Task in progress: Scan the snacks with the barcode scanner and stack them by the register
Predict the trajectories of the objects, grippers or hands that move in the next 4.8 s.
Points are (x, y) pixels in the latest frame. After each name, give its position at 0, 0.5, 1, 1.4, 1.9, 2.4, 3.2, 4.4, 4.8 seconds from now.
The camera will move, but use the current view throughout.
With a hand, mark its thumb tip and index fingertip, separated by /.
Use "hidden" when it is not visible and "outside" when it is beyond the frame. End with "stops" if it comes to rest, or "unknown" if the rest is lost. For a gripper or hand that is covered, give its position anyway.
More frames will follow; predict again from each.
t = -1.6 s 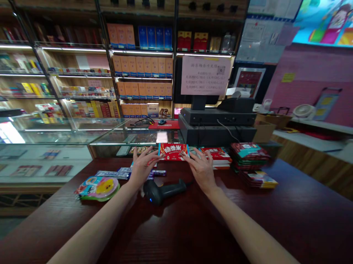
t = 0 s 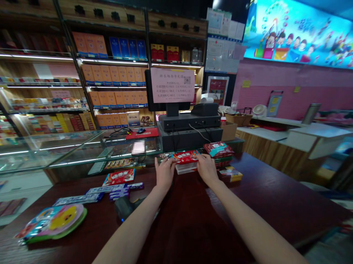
left hand: (175, 163)/(178, 163) (179, 162)/(180, 162) (180, 160)/(182, 159) (180, 160)/(181, 159) (177, 160)/(179, 158) (165, 159)/(168, 159) (125, 168)/(128, 167) (112, 179)/(109, 179) (111, 179)/(109, 179)
right hand: (199, 162)/(194, 158) (199, 164)/(194, 157) (200, 163)/(194, 157) (199, 164)/(193, 157) (199, 163)/(193, 156) (188, 163)/(182, 157) (159, 169)/(153, 164) (133, 179)/(130, 175) (130, 180)/(128, 176)

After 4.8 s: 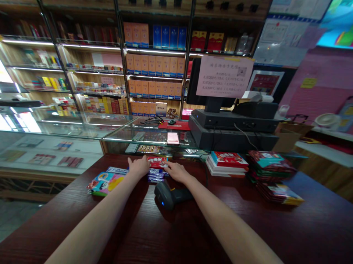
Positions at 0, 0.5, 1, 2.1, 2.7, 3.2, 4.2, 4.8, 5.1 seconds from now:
red snack box with blue ends: (156, 162) (159, 163) (172, 162) (182, 159) (186, 161) (185, 162) (185, 167) (183, 169) (178, 164)
left hand: (149, 161)/(146, 161) (149, 162)/(149, 159) (157, 162)/(158, 158) (165, 167)/(167, 163) (167, 166)/(168, 164) (166, 163)/(167, 156) (168, 171)/(171, 155) (166, 173)/(174, 159) (163, 170)/(169, 158)
right hand: (166, 168)/(162, 163) (170, 166)/(167, 161) (184, 167)/(179, 162) (198, 175)/(193, 167) (202, 173)/(199, 166) (201, 169)/(198, 166) (202, 165)/(198, 163) (199, 166)/(196, 164) (199, 168)/(199, 160)

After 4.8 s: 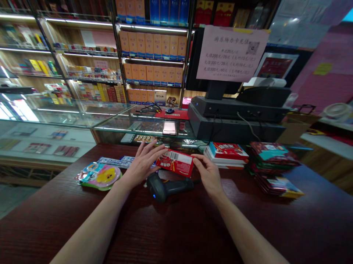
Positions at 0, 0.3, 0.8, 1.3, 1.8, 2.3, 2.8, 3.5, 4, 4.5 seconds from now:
red snack box with blue ends: (175, 162) (171, 155) (161, 149) (159, 150) (160, 148) (159, 147) (159, 147) (161, 148) (165, 150) (170, 154)
black barcode scanner: (168, 188) (168, 188) (167, 189) (167, 186) (175, 169) (176, 167) (174, 172) (167, 187) stops
left hand: (159, 165)/(168, 150) (156, 162)/(162, 149) (148, 157)/(152, 145) (146, 158)/(150, 145) (146, 157)/(150, 144) (146, 157)/(148, 144) (146, 157)/(149, 143) (147, 157)/(150, 144) (151, 158)/(154, 146) (154, 160)/(160, 149)
right hand: (194, 158)/(191, 156) (194, 160)/(196, 151) (174, 203)/(170, 176) (172, 195)/(167, 177) (180, 180)/(177, 163) (180, 179)/(178, 165) (179, 183)/(177, 164) (173, 195)/(168, 175) (181, 174)/(178, 162) (187, 166)/(189, 152)

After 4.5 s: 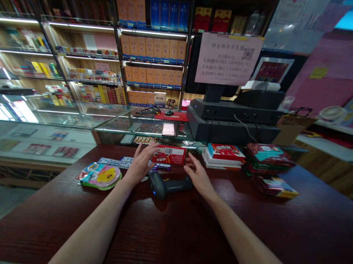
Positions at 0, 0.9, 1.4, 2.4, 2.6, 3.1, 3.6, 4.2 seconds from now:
red snack box with blue ends: (169, 155) (170, 154) (171, 154) (175, 153) (176, 155) (176, 155) (175, 158) (180, 154)
left hand: (154, 161)/(159, 149) (154, 158)/(155, 141) (154, 158)/(156, 144) (161, 159)/(159, 150) (162, 161)/(161, 148) (161, 165)/(159, 143) (160, 167)/(161, 144) (162, 161)/(166, 142)
right hand: (185, 166)/(187, 153) (183, 166)/(185, 152) (184, 166)/(186, 152) (188, 166)/(191, 155) (191, 165)/(192, 152) (195, 166)/(191, 149) (194, 167)/(189, 149) (199, 164)/(193, 149)

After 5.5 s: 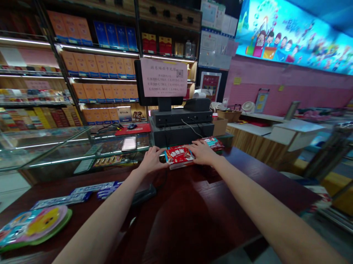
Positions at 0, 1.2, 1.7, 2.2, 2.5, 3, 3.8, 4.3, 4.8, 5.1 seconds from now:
left hand: (169, 164)/(166, 150) (173, 156)/(167, 147) (172, 154)/(169, 149) (172, 153)/(169, 149) (172, 153)/(169, 149) (167, 154)/(166, 150) (139, 165)/(142, 162) (121, 174)/(124, 170) (112, 181)/(116, 176) (117, 184)/(119, 181)
right hand: (191, 159)/(184, 146) (194, 150)/(188, 143) (193, 147)/(188, 143) (193, 147)/(188, 143) (193, 148)/(188, 144) (193, 149)/(187, 144) (167, 160)/(161, 156) (151, 172)/(144, 167) (139, 181)/(133, 178) (134, 184)/(131, 182)

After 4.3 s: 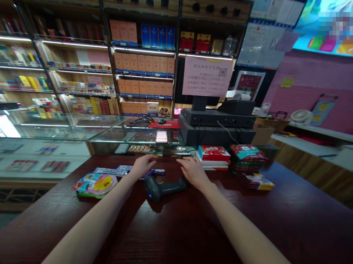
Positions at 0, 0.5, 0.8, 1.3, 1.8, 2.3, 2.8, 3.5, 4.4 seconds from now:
purple candy stick: (156, 171) (156, 171) (156, 171) (158, 171) (157, 171) (159, 166) (162, 165) (164, 164) (162, 166)
left hand: (155, 162)/(157, 159) (148, 166)/(150, 162) (151, 169)/(153, 168) (155, 172)/(155, 170) (155, 171)/(156, 169) (154, 165)/(155, 164) (156, 164)/(157, 163) (159, 169)/(159, 159) (157, 170)/(159, 163)
right hand: (183, 167)/(176, 160) (171, 172)/(166, 168) (166, 174)/(164, 171) (167, 174)/(164, 173) (167, 175)/(164, 173) (169, 173)/(165, 166) (171, 170)/(167, 161) (172, 168)/(169, 162) (170, 168)/(166, 164)

